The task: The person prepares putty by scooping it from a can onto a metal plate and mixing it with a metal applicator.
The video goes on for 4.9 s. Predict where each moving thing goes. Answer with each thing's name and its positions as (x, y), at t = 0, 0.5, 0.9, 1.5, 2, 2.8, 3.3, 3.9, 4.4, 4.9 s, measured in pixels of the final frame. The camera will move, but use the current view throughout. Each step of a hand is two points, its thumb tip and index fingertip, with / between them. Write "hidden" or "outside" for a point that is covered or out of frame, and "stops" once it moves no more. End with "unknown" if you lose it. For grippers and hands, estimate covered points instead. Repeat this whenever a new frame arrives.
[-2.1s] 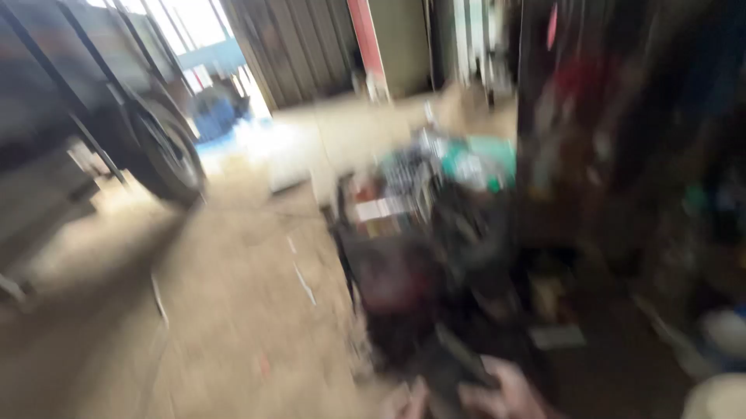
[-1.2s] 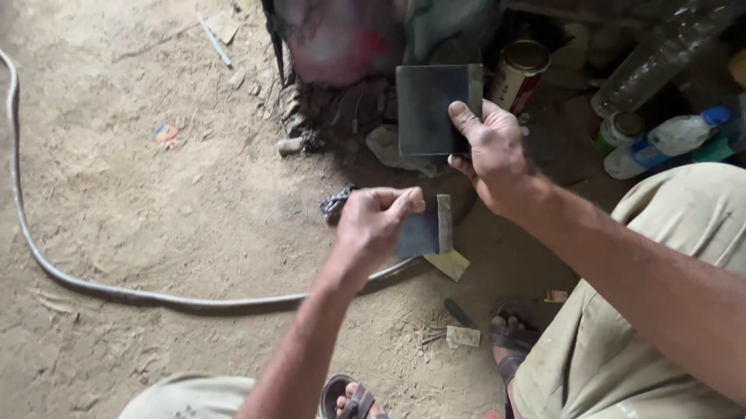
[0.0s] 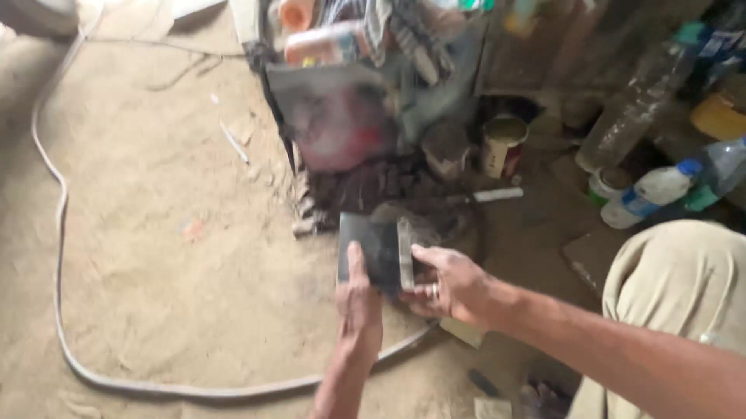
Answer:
square metal putty plate: hidden (419, 229) (405, 222) (422, 203) (430, 186) (409, 229) (424, 189) (410, 225) (417, 234) (426, 232)
square metal putty plate: (375, 254) (362, 256) (393, 275) (391, 272) (390, 272) (382, 279) (350, 265) (393, 279) (388, 271) (402, 297)
left hand: (342, 248)/(370, 259) (355, 261)/(366, 261) (384, 272)/(399, 276) (397, 264)/(401, 240) (396, 306)/(359, 236) (396, 318)/(353, 239) (379, 274)/(356, 248) (378, 263)/(376, 259) (429, 266)/(402, 246) (407, 273)/(387, 258)
right hand: (416, 238)/(407, 255) (445, 196)/(438, 203) (414, 234)/(420, 221) (417, 227)/(420, 241) (434, 220)/(426, 215) (456, 264)/(420, 252) (437, 200)/(441, 207) (411, 244)/(413, 251) (411, 261)/(402, 265) (409, 258)/(402, 269)

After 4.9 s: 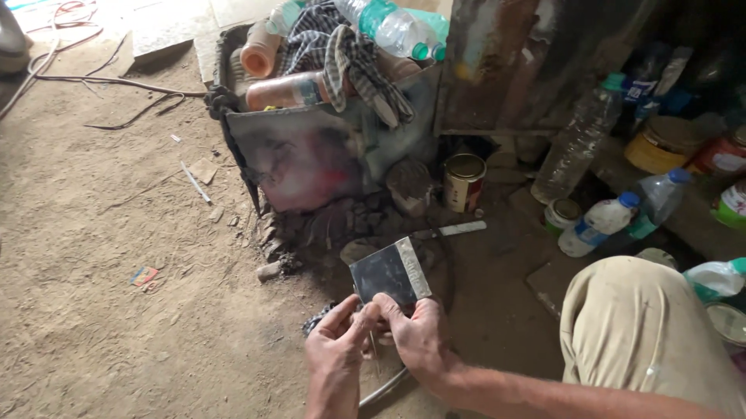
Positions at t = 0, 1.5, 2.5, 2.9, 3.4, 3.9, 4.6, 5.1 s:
square metal putty plate: (390, 275) (386, 265) (452, 261) (498, 301) (503, 314) (509, 330) stops
square metal putty plate: (372, 340) (360, 324) (369, 319) (378, 315) (376, 358) (373, 387) outside outside
long narrow metal blade: (437, 232) (437, 232) (437, 232) (437, 232) (437, 232) (434, 211) (360, 399) outside
left hand: (376, 314)/(356, 298) (335, 309)/(365, 334) (351, 305)/(349, 306) (346, 316)/(342, 309) (357, 363)/(353, 353) (294, 385)/(301, 379) (384, 397)/(389, 401) (360, 416)/(363, 412)
right hand: (378, 298)/(371, 310) (375, 290)/(375, 303) (449, 257)/(457, 260) (503, 306)/(504, 314) (449, 261)/(443, 249) (431, 222)/(424, 215) (379, 403)/(355, 382) outside

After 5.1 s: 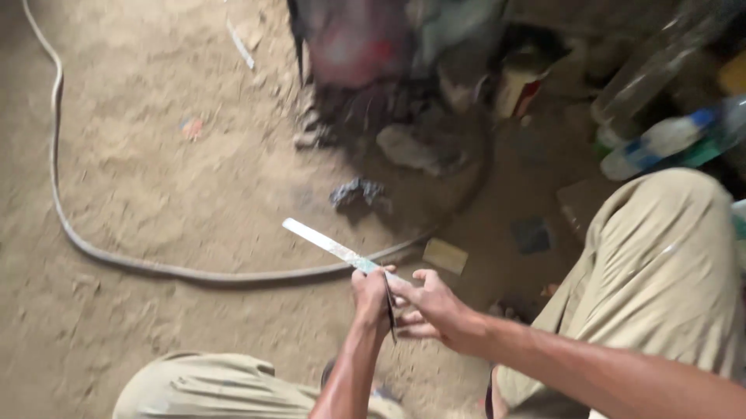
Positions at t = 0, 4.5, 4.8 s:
square metal putty plate: (389, 312) (469, 301) (469, 301)
long narrow metal blade: (359, 262) (392, 174) (358, 192)
pink can with gold lid: hidden outside (620, 224)
left hand: (378, 267)/(381, 265) (380, 219)/(378, 224) (360, 218)/(370, 231)
right hand: (398, 272)/(408, 274) (724, 216)/outside unknown

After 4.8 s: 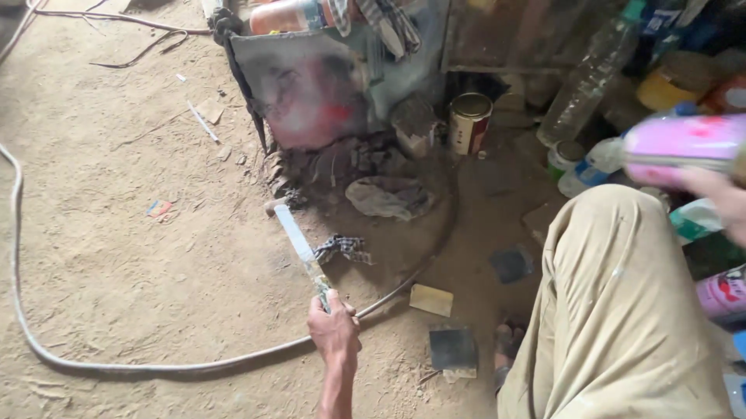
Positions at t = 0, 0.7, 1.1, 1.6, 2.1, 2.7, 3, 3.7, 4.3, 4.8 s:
square metal putty plate: (452, 350) (452, 350) (445, 355) (442, 357) (422, 283) (389, 296) (380, 300) (372, 298) stops
long narrow metal blade: (316, 275) (345, 306) (360, 309) (366, 321) (369, 320) (368, 314) (363, 312) (356, 284) stops
pink can with gold lid: (576, 250) (367, 276) (350, 283) stops
left hand: (329, 289)/(342, 300) (354, 318)/(360, 317) (364, 317)/(373, 325) (369, 332)/(379, 334) (369, 326)/(385, 333) (369, 324)/(386, 328) (368, 325)/(387, 329) (383, 332)/(390, 326) (379, 324)/(390, 324) (381, 324)/(389, 323)

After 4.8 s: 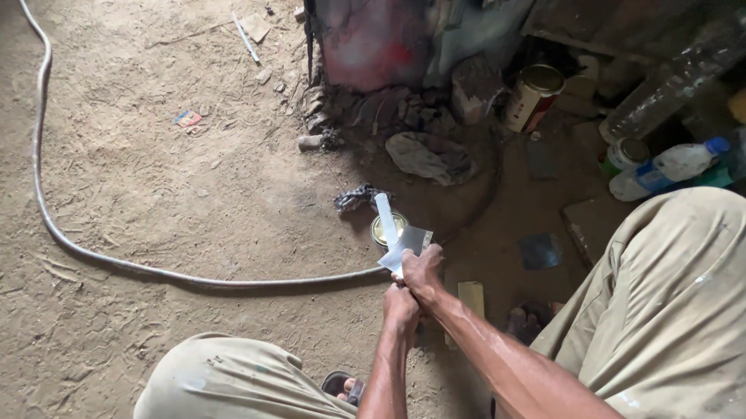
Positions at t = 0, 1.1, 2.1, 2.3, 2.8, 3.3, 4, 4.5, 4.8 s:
square metal putty plate: (406, 250) (417, 247) (406, 247) (404, 245) (425, 240) (422, 253) (415, 246) (437, 217) (461, 214)
long narrow metal blade: (390, 234) (402, 272) (393, 235) (391, 231) (405, 268) (403, 230) (402, 228) (437, 264) (428, 261)
left hand: (413, 282)/(420, 283) (406, 275)/(417, 286) (412, 279)/(426, 283) (408, 279)/(422, 284) (411, 274)/(418, 285) (417, 284)/(426, 285) (426, 283)/(440, 288) (450, 289)/(457, 294) (436, 279)/(445, 296)
right hand: (405, 250)/(400, 258) (416, 246)/(416, 249) (405, 243)/(402, 249) (406, 243)/(404, 247) (419, 237)/(423, 239) (422, 249)/(419, 252) (415, 242)/(416, 244) (429, 215)/(428, 219) (459, 206)/(467, 210)

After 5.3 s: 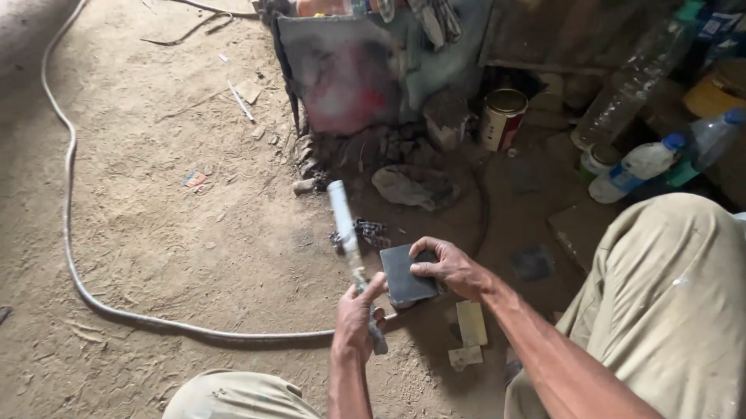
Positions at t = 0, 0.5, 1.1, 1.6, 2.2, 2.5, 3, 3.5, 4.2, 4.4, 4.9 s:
square metal putty plate: (409, 274) (405, 273) (441, 255) (405, 253) (404, 254) (400, 275) (392, 267) (392, 269) (394, 274) (398, 279) (393, 268)
long narrow metal blade: (356, 265) (358, 263) (359, 276) (367, 277) (380, 280) (378, 256) (384, 255) (386, 255) (383, 263) (386, 265) (383, 258)
left hand: (373, 273)/(378, 285) (380, 278)/(382, 288) (379, 287)/(379, 302) (385, 292)/(383, 295) (379, 291)/(392, 303) (391, 300)/(406, 304) (406, 305)/(415, 303) (415, 299)/(415, 291) (404, 309)/(419, 311) (409, 312)/(423, 315) (403, 309)/(421, 315)
right hand: (413, 267)/(412, 256) (449, 296)/(399, 264) (446, 260)/(447, 270) (408, 255)/(400, 257) (402, 253)/(402, 251) (397, 270)/(394, 270) (389, 266)/(389, 269) (392, 265)/(392, 266) (393, 271)/(392, 274) (397, 277)/(396, 280) (390, 264)/(391, 265)

